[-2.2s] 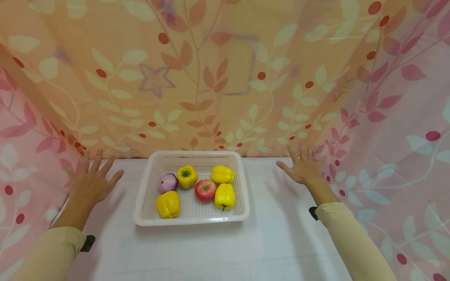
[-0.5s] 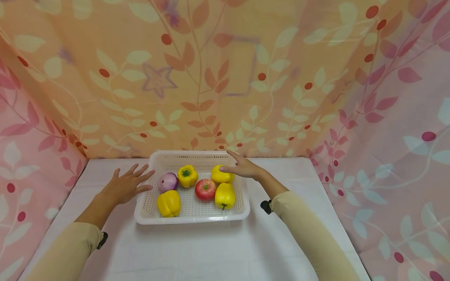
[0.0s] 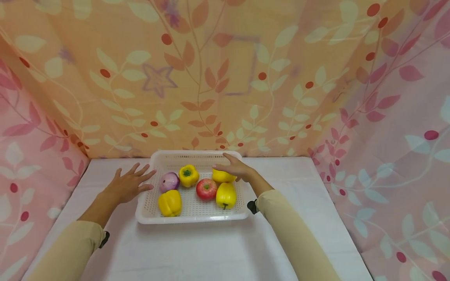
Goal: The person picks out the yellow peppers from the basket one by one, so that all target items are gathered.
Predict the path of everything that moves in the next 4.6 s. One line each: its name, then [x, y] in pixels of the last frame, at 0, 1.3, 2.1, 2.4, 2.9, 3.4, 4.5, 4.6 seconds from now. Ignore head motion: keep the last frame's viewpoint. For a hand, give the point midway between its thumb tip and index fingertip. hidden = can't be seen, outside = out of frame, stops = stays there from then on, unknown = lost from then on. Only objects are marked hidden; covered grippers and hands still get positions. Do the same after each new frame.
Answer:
yellow bell pepper: [223, 175] [220, 173] [234, 152] [249, 149] [272, 160] [283, 166] [288, 176] [289, 176]
right hand: [218, 160] [218, 169] [233, 148] [250, 145] [275, 155] [286, 162] [288, 160] [285, 158]

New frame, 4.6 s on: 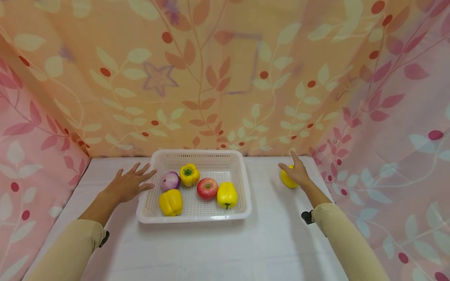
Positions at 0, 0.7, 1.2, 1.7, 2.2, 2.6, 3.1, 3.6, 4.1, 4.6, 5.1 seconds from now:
yellow bell pepper: [227, 195] [227, 195] [227, 195] [227, 195] [227, 195] [227, 195] [227, 196] [226, 195] [226, 193] [226, 185] [227, 168]
right hand: [286, 157] [247, 153] [227, 171] [222, 174] [219, 180] [219, 183] [219, 190] [220, 189] [223, 187] [223, 180] [227, 162]

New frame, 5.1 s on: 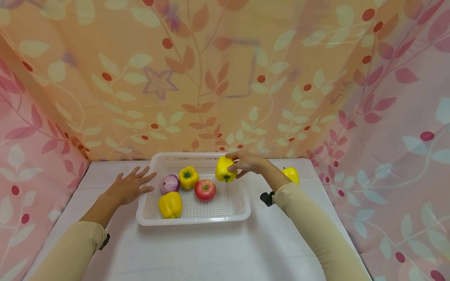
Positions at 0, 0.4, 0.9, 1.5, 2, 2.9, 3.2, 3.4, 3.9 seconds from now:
yellow bell pepper: [226, 169] [236, 157] [253, 153] [265, 165] [267, 179] stops
right hand: [225, 164] [237, 152] [257, 149] [268, 162] [270, 175] [269, 171] [268, 161] [262, 153] [230, 146]

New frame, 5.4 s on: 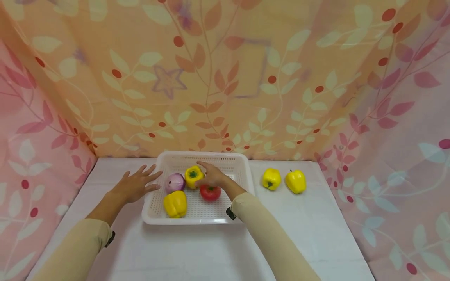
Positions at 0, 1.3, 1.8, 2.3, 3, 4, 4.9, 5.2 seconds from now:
yellow bell pepper: [194, 177] [194, 174] [204, 167] [225, 169] [277, 176] [301, 199] stops
right hand: [193, 173] [195, 172] [204, 166] [226, 167] [279, 174] [304, 198] [303, 197] [296, 182]

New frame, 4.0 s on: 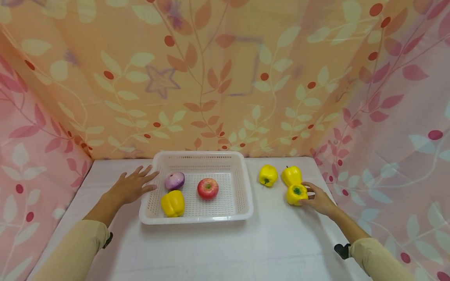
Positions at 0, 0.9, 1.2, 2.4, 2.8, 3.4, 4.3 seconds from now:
right hand: [300, 193] [299, 193] [292, 178] [197, 176] [183, 189] [173, 200] [168, 198]

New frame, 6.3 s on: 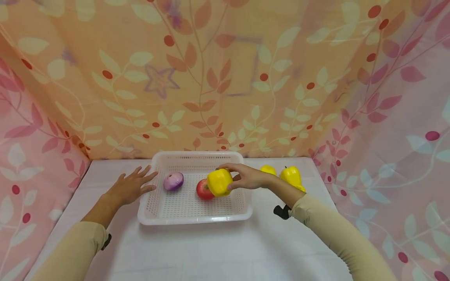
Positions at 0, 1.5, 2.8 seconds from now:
yellow bell pepper: [219, 183] [269, 195] [266, 197]
right hand: [220, 180] [273, 191] [270, 193]

